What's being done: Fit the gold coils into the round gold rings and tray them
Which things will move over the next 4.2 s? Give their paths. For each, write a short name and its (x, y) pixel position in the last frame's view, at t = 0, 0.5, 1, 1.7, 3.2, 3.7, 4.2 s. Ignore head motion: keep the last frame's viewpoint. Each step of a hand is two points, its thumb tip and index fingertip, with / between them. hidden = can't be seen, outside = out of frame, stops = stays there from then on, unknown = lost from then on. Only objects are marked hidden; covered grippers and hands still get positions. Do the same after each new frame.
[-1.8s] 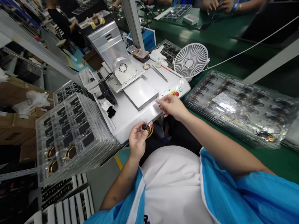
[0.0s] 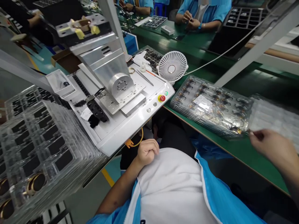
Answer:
round gold ring: (82, 26) (82, 26) (82, 26) (83, 27) (176, 79) (171, 107) (167, 110)
round gold ring: (36, 183) (36, 183) (34, 188) outside (72, 15) (80, 17) outside
left hand: (155, 147)/(158, 158) (111, 165)/(110, 156) (47, 190)/(44, 181) (1, 161)/outside (87, 28)/(84, 27) (106, 58)/(94, 38) (119, 131)/(117, 97)

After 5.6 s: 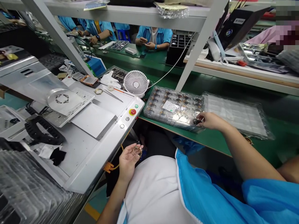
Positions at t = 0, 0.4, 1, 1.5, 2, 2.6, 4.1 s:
round gold ring: (136, 152) (143, 163) (133, 169) (127, 166) (121, 174) (136, 164) (124, 164)
gold coil with black backing: (198, 121) (156, 139) (131, 145) (125, 146) (117, 150) (126, 141) (124, 162)
left hand: (138, 155)/(135, 145) (139, 174)/(146, 146) (135, 184)/(131, 148) (125, 177)/(126, 147) (123, 185)/(117, 152) (146, 172)/(128, 147) (132, 172)/(119, 157)
right hand: (194, 124)/(199, 121) (159, 136)/(159, 141) (133, 145)/(126, 142) (129, 143)/(130, 146) (116, 117)/(120, 112) (123, 143)/(125, 142) (122, 167)/(129, 155)

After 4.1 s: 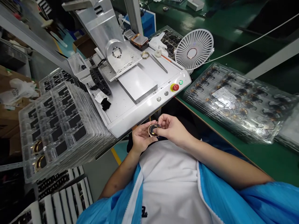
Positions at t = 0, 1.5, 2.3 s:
left hand: (158, 141)/(150, 123) (160, 140)/(151, 126) (155, 134)/(143, 119)
right hand: (152, 132)/(160, 125) (150, 133)/(161, 131) (153, 83)/(161, 87)

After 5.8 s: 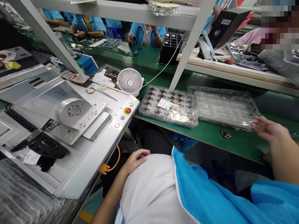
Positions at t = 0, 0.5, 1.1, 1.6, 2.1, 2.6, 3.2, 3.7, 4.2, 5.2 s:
clear plastic tray: hidden (227, 107) (227, 108) (228, 106) (225, 108) (235, 103) (228, 106) (228, 108) (228, 108) hidden
clear plastic tray with white label: (169, 106) (169, 106) (169, 106) (169, 106) (169, 106) (169, 106) (169, 106) (169, 106) (170, 104) (235, 106)
left hand: (148, 159)/(149, 153) (146, 156)/(145, 156) (147, 154)/(144, 155) (144, 153)/(142, 154) (143, 153)/(142, 153) (144, 153)/(141, 152) (143, 153)/(140, 152) (143, 153)/(140, 152) (142, 153)/(140, 152) (144, 151)/(141, 152)

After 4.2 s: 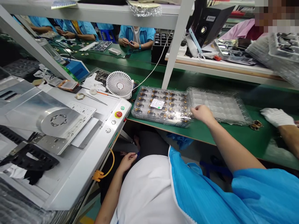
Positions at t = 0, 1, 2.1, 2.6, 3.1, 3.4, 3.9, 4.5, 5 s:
round gold ring: hidden hidden outside outside outside outside (28, 89) (132, 121) (131, 129)
clear plastic tray with white label: (162, 105) (223, 104) hidden hidden hidden hidden hidden hidden hidden
left hand: (138, 155)/(136, 155) (140, 154)/(137, 154) (123, 198)/(120, 181) outside unknown
right hand: (186, 109)/(190, 113) (262, 106)/(256, 106) unknown

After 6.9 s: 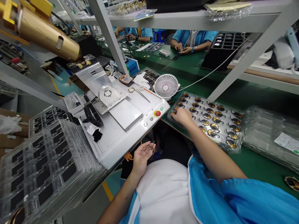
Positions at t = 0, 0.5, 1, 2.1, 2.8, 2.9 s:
round gold ring: (150, 149) (152, 155) (150, 161) (138, 162) (154, 160) (152, 161)
gold coil with black backing: (174, 112) (164, 128) (152, 142) (139, 144) (145, 135) (146, 136)
left hand: (151, 151)/(150, 143) (151, 160)/(152, 143) (149, 172)/(151, 144) (136, 171)/(138, 144) (158, 168)/(150, 144) (158, 172)/(149, 147)
right hand: (171, 115)/(175, 116) (166, 126)/(165, 128) (156, 146)/(147, 138) (140, 112)/(143, 110) (144, 136)/(145, 135) (144, 136)/(146, 136)

